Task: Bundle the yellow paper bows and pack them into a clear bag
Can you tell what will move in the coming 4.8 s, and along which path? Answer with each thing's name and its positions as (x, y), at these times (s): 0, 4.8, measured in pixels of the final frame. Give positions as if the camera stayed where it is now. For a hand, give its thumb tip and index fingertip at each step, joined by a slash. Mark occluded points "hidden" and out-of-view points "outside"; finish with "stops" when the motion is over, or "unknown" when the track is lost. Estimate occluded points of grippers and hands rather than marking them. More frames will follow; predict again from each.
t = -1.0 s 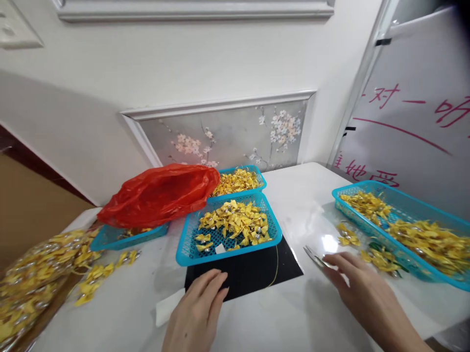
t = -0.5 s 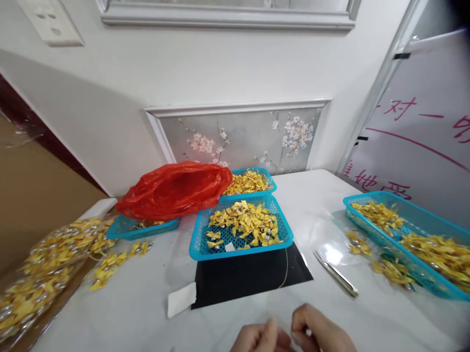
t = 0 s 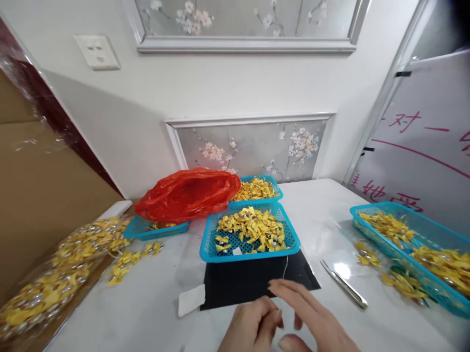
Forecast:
left hand: (281, 308)/(279, 329) outside/(214, 347)

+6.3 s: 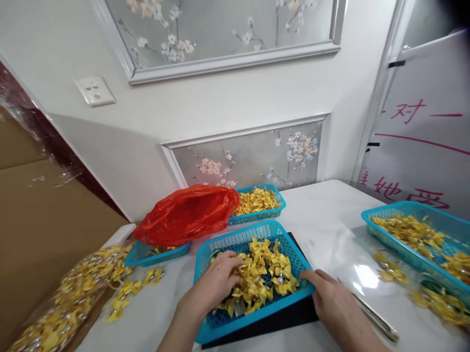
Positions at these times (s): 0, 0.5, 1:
blue plastic basket of yellow bows: (253, 279) (258, 273) (258, 270)
left hand: (237, 276)/(247, 270) (222, 264)/(233, 258) (230, 240)/(227, 233)
right hand: (322, 290)/(299, 279) (325, 294)/(307, 279) (323, 294)/(305, 270)

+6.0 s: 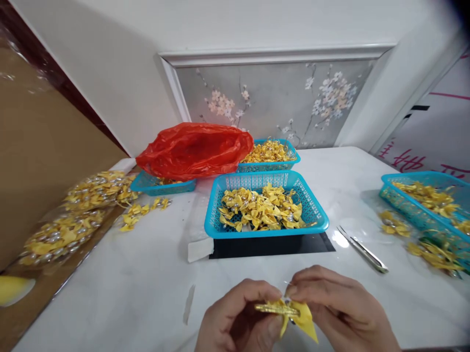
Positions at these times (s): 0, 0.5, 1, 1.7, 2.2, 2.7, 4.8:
yellow bow with silver bell and gold ring: (290, 314) (279, 299) (266, 297) (277, 294) (277, 299) (278, 303) (272, 284)
needle with yellow thread: hidden hidden (279, 264) hidden hidden (283, 287) (282, 271)
right hand: (302, 298)/(282, 302) (299, 291)/(282, 297) (292, 282)/(274, 286) (290, 291)/(289, 307) (292, 300)/(292, 313) (291, 296)/(295, 320) (288, 285)/(289, 300)

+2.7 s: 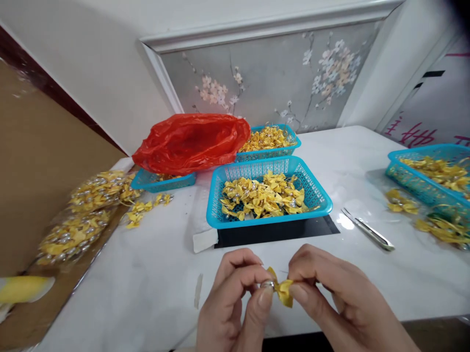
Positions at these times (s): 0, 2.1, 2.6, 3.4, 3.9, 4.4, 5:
yellow bow with silver bell and gold ring: (279, 287) (273, 269) (275, 273) (272, 283) (269, 281) (268, 278) (245, 256)
needle with yellow thread: (284, 272) (283, 256) hidden hidden hidden (277, 253) hidden
right hand: (291, 279)/(297, 302) (289, 270)/(291, 283) (284, 262)/(288, 289) (281, 266)/(291, 289) (279, 265)/(286, 289) (288, 267)/(272, 269) (279, 275)/(263, 267)

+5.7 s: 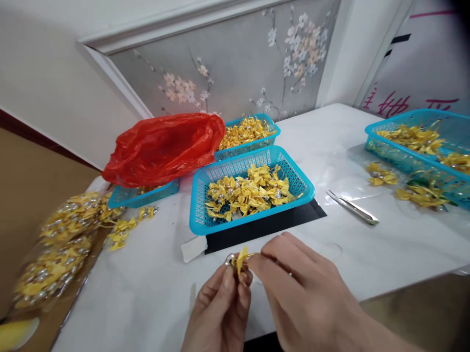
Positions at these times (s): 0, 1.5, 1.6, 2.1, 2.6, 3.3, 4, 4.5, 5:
yellow bow with silver bell and gold ring: (240, 262) (266, 285) (266, 286) (269, 287) (263, 288) (265, 282) (271, 290) stops
left hand: (239, 276)/(232, 262) (257, 283)/(271, 279) (258, 284)/(272, 280) (256, 283)/(269, 275) (246, 281)/(261, 287) (253, 280)/(264, 273) (273, 303)/(273, 281) (271, 299)/(271, 291) (269, 299)/(268, 291)
right hand: (269, 270)/(255, 286) (277, 277)/(257, 290) (277, 279)/(257, 291) (278, 281)/(261, 292) (277, 280)/(263, 293) (281, 284)/(264, 287) (282, 280)/(280, 294) (281, 284)/(273, 294) (280, 281)/(268, 293)

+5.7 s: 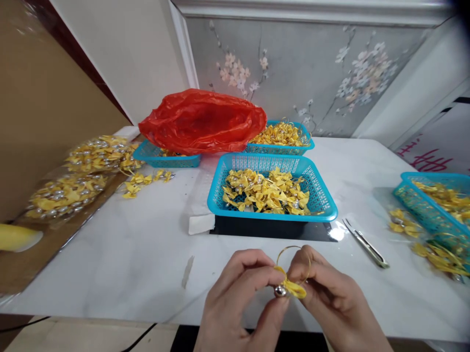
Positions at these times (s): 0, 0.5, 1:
left hand: (273, 294)/(289, 285) (285, 295)/(288, 281) (288, 293)/(285, 282)
right hand: (294, 279)/(290, 295) (295, 281)/(283, 286) (295, 279)/(289, 296)

